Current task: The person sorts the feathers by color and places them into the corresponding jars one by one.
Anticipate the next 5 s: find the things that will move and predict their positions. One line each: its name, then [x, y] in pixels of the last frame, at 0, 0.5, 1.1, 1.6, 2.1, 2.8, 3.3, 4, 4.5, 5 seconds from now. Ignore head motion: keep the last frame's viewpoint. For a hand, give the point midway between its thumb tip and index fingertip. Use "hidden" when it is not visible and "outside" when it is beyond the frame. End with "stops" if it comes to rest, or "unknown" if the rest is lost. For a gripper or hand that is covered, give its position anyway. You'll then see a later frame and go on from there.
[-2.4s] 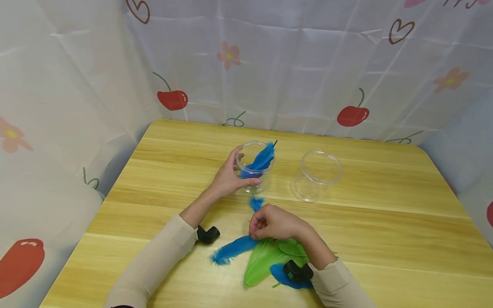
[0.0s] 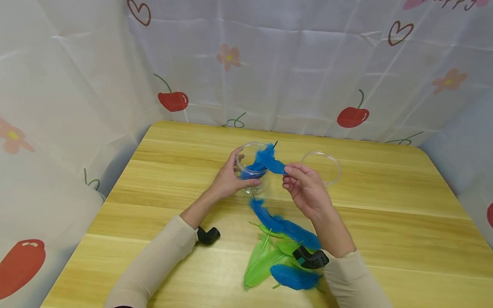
blue feather: [271, 163] [259, 166] [254, 170] stops
right hand: [288, 169] [278, 161] [281, 164] [284, 173] [279, 186] [273, 204] [270, 211] [270, 217] [273, 213] [281, 201]

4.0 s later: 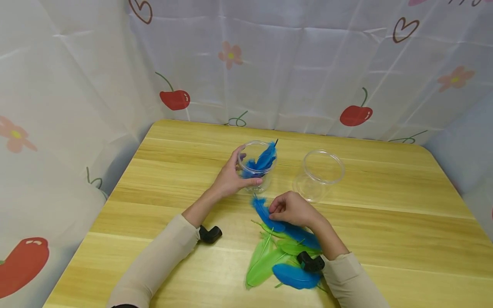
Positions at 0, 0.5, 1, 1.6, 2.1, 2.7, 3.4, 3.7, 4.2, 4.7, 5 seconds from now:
blue feather: [300, 234] [302, 233] [307, 228] [283, 215] [286, 178] [290, 157] [273, 158] [266, 162] stops
right hand: [272, 217] [275, 212] [283, 200] [298, 185] [316, 169] [327, 158] [305, 161] [291, 166] [294, 166] [304, 169] [307, 173]

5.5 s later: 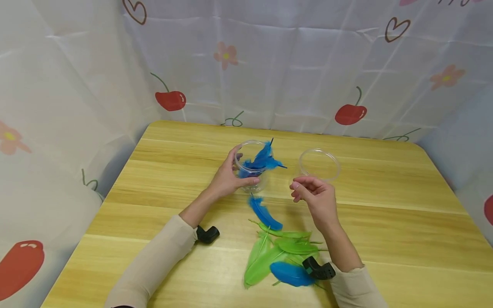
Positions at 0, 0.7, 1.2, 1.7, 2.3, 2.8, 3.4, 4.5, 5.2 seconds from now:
blue feather: [263, 215] [263, 215] [263, 215] [263, 215] [264, 214] [269, 212] [274, 208] [270, 187] [261, 170]
right hand: [296, 183] [289, 205] [287, 215] [285, 226] [283, 227] [284, 222] [291, 221] [289, 203] [268, 183]

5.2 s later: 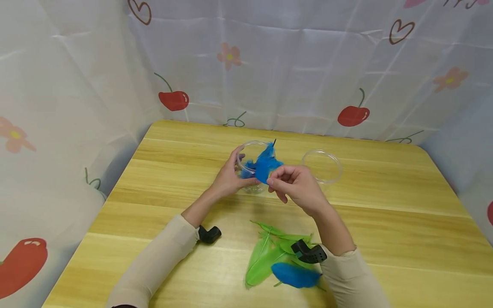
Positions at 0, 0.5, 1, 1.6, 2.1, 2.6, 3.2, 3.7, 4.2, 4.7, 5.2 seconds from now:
right hand: [272, 184] [262, 178] [263, 165] [283, 166] [292, 179] [297, 195] [305, 206] [312, 222] [321, 242] [323, 260] [324, 273]

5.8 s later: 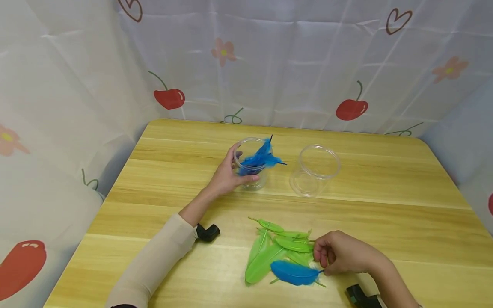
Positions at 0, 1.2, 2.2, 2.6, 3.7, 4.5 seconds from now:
blue feather: [295, 273] [294, 261] [297, 227] [300, 213] [271, 171] [258, 158]
right hand: [323, 269] [323, 266] [320, 246] [312, 241] [274, 198] [263, 178]

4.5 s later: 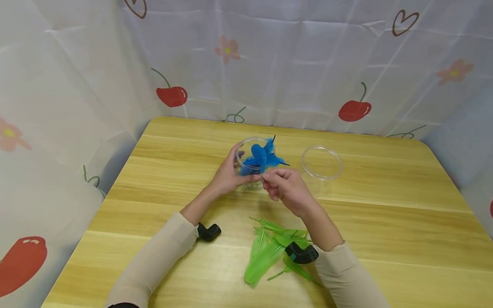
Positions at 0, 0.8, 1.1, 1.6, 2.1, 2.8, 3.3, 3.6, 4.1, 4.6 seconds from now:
right hand: [266, 178] [266, 172] [278, 168] [315, 160] [338, 161] [355, 167] [346, 165] [336, 168] [327, 170] [325, 170]

